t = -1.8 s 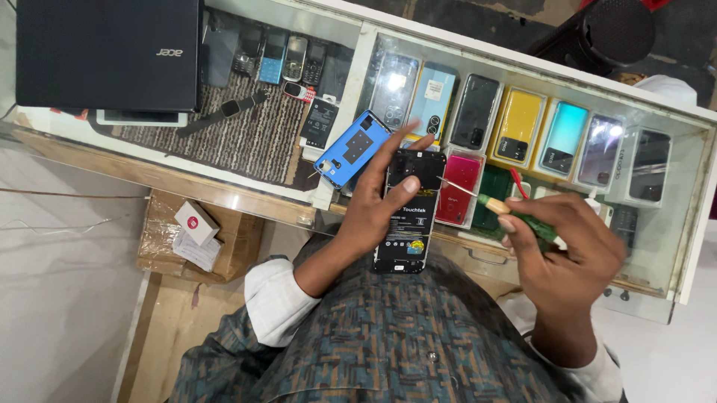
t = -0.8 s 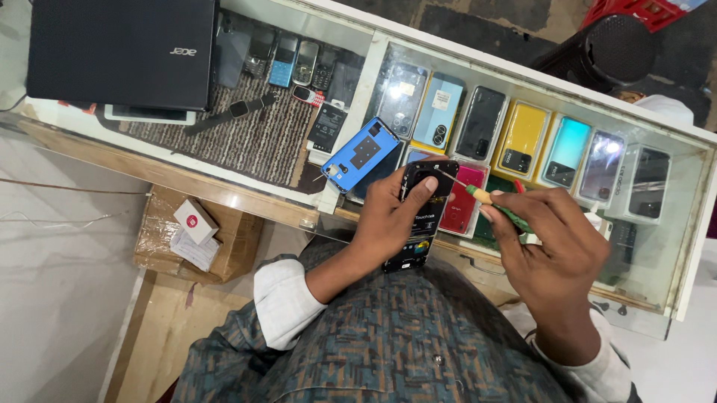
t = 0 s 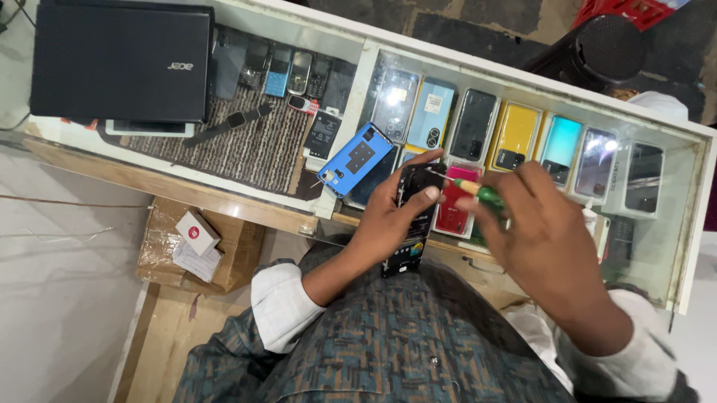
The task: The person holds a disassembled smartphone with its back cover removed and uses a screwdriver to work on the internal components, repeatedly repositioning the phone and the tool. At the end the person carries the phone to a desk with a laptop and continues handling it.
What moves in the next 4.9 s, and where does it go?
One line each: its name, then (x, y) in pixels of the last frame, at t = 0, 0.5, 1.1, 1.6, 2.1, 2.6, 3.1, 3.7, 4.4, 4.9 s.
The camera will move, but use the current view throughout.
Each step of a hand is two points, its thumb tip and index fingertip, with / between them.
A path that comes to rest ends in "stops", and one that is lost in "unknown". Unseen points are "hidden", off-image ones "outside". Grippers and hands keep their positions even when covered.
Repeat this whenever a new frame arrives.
black smartphone with exposed battery: (414, 219) (409, 219) (410, 221) (409, 222) (408, 220) (396, 201) (404, 223) (409, 229) (459, 227) (462, 222)
green and yellow screwdriver: (473, 188) (464, 174) (463, 163) (468, 169) (468, 163) (532, 169) (503, 218) (500, 212) (526, 211) (529, 207)
left hand: (435, 190)/(439, 156) (421, 175)/(436, 157) (420, 173)/(437, 159) (421, 174)/(437, 162) (422, 173)/(438, 160) (387, 143)/(414, 131) (378, 158)/(405, 165) (399, 168)/(404, 179) (478, 164)/(489, 177) (490, 167)/(498, 174)
right hand: (469, 203)/(486, 192) (453, 191)/(476, 176) (458, 172)/(488, 174) (458, 178)/(480, 172) (463, 180)/(469, 159) (529, 167)/(531, 150) (503, 214)/(506, 206) (500, 209)/(503, 201) (537, 216)/(530, 205) (538, 211)/(534, 201)

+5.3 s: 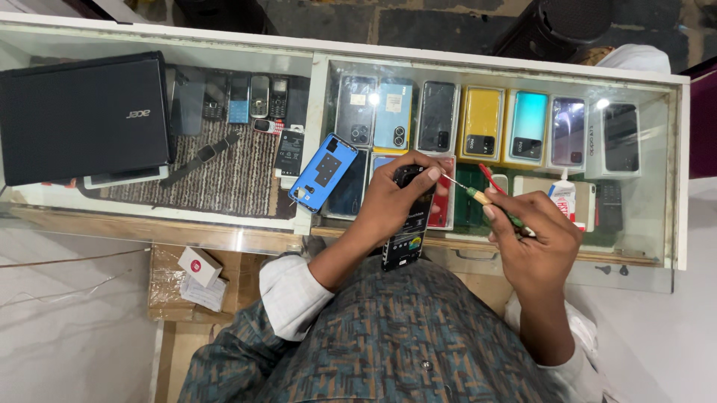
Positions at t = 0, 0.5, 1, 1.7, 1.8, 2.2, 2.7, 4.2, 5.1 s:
black smartphone with exposed battery: (410, 218) (405, 224) (399, 224) (405, 194) (406, 193) (405, 195) (405, 196) (357, 213) (380, 221)
green and yellow screwdriver: (483, 198) (486, 202) (455, 215) (455, 213) (455, 212) (452, 210) (454, 210) (472, 191) (474, 194)
left hand: (436, 171)/(445, 171) (434, 189)/(442, 174) (425, 181)/(440, 170) (426, 184)/(434, 178) (425, 185)/(433, 180) (424, 187)/(432, 183) (424, 189)/(431, 186) (353, 167)/(357, 150) (385, 175)/(395, 164)
right hand: (490, 206)/(494, 190) (489, 206)/(492, 194) (456, 221)/(463, 207) (457, 216)/(465, 205) (458, 214)/(468, 209) (453, 207)/(465, 206) (451, 208)/(464, 207) (473, 192)/(475, 183) (477, 197)/(479, 188)

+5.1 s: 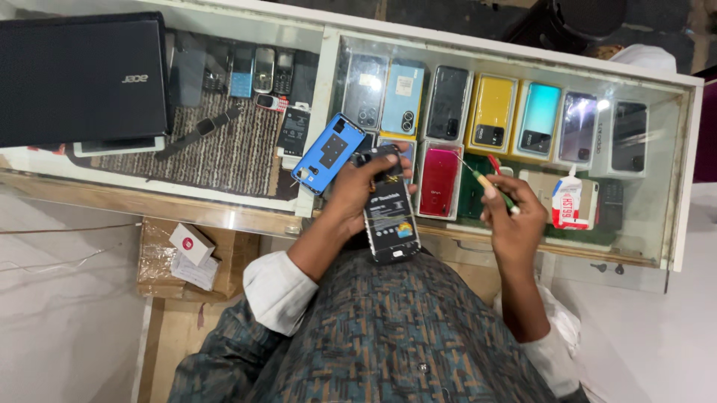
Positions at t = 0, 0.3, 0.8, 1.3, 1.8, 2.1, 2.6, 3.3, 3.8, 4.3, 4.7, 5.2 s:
black smartphone with exposed battery: (388, 205) (415, 215) (415, 219) (412, 222) (404, 213) (404, 210) (404, 212) (407, 188) (399, 181) (402, 178) (408, 178) (407, 175)
green and yellow screwdriver: (485, 182) (482, 200) (478, 205) (479, 210) (476, 211) (475, 209) (473, 207) (469, 201) (458, 191) (463, 190) stops
left hand: (396, 158)/(406, 147) (430, 170)/(441, 155) (430, 170)/(441, 156) (432, 176)/(440, 160) (428, 180)/(435, 158) (428, 179)/(434, 157) (417, 180)/(431, 151) (419, 186)/(429, 155) (411, 182)/(422, 155) (417, 177)/(426, 152) stops
right hand: (489, 187)/(490, 178) (489, 210)/(490, 197) (482, 214)/(485, 200) (484, 217)/(488, 201) (481, 221)/(486, 205) (482, 215)/(484, 200) (477, 216)/(483, 200) (474, 202)/(482, 193) (459, 190)/(472, 192) (460, 191)/(472, 186) (470, 185)/(483, 188) (460, 193)/(468, 184)

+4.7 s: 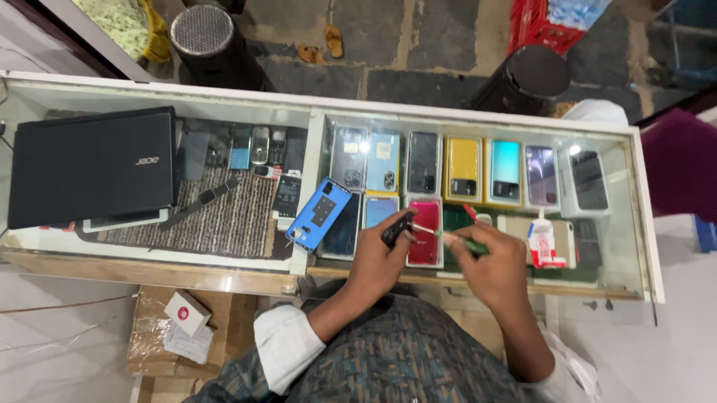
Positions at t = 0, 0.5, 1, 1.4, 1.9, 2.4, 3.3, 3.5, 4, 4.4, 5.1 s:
black smartphone with exposed battery: (395, 232) (394, 229) (380, 258) (363, 275) (365, 274) (360, 271) (359, 272) (360, 271) (372, 270) (377, 272) (381, 274)
green and yellow screwdriver: (450, 237) (445, 238) (499, 224) (453, 237) (433, 221) (444, 222) (448, 223) (458, 222) (470, 236) (429, 244) (428, 238)
left hand: (407, 231)/(413, 209) (405, 228)/(411, 207) (369, 213)/(385, 203) (335, 229)/(370, 217) (326, 229)/(379, 220) (344, 235)/(375, 223) (353, 245)/(372, 224) (355, 244)/(373, 223) (372, 245)/(388, 222) (379, 250)/(392, 229) (345, 231)/(394, 225)
right hand: (449, 233)/(461, 236) (441, 241)/(447, 233) (495, 232)/(493, 209) (436, 228)/(442, 223) (420, 213)/(426, 211) (424, 212)/(427, 206) (429, 210)/(435, 207) (438, 207)/(442, 207) (440, 235)/(442, 228) (403, 250)/(408, 241) (400, 249)/(405, 241)

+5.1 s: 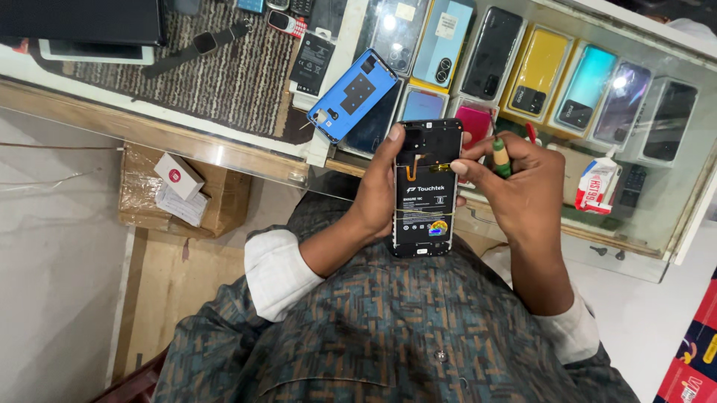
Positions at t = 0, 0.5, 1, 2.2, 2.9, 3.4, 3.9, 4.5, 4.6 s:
black smartphone with exposed battery: (426, 188) (424, 194) (417, 193) (412, 196) (414, 196) (414, 197) (414, 193) (433, 179) (438, 172)
green and yellow screwdriver: (500, 157) (506, 156) (512, 193) (485, 189) (486, 178) (494, 177) (489, 172) (509, 155) (523, 151)
left hand: (394, 125)/(455, 130) (383, 116)/(461, 132) (375, 120)/(457, 134) (385, 137)/(443, 139) (393, 132)/(447, 142) (394, 132)/(445, 142) (400, 127)/(448, 140) (422, 109)/(467, 129) (422, 103)/(471, 125)
right hand: (458, 163)/(467, 154) (485, 154)/(479, 147) (514, 196)/(521, 187) (477, 194)/(501, 191) (486, 183)/(514, 184) (480, 180)/(504, 179) (480, 180)/(502, 173) (505, 155)/(514, 148) (525, 149)/(533, 137)

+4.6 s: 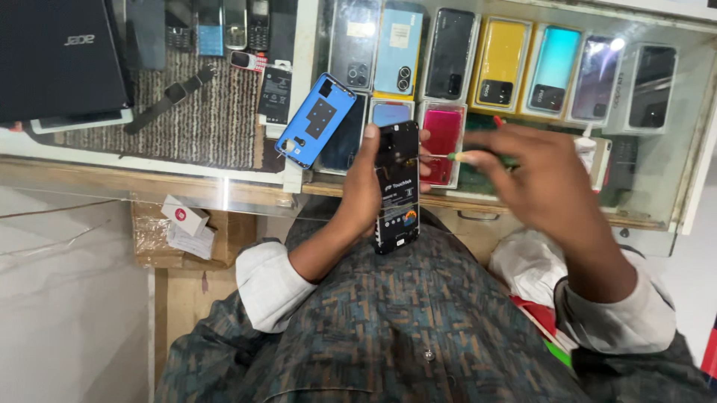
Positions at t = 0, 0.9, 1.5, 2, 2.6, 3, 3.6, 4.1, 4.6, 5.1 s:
black smartphone with exposed battery: (398, 187) (390, 191) (358, 214) (356, 221) (374, 215) (371, 224) (383, 232) (385, 237) (373, 237) (368, 229)
green and yellow screwdriver: (467, 158) (461, 150) (467, 148) (465, 142) (383, 202) (390, 206) (399, 225) (424, 223) (454, 215) (415, 242)
left hand: (367, 125)/(424, 135) (371, 171)/(396, 134) (342, 192)/(361, 150) (332, 196)/(359, 158) (352, 193)/(363, 172) (358, 212)/(369, 177) (371, 216)/(380, 186) (373, 220)/(388, 189) (378, 220)/(379, 165) (377, 213)/(369, 162)
right hand: (468, 156)/(475, 142) (455, 147)/(452, 135) (442, 140)/(447, 131) (440, 134)/(447, 132) (364, 199)/(356, 190) (370, 204)/(360, 194) (379, 218)/(370, 209) (390, 218)/(391, 204) (453, 227)/(469, 207) (424, 254)/(430, 239)

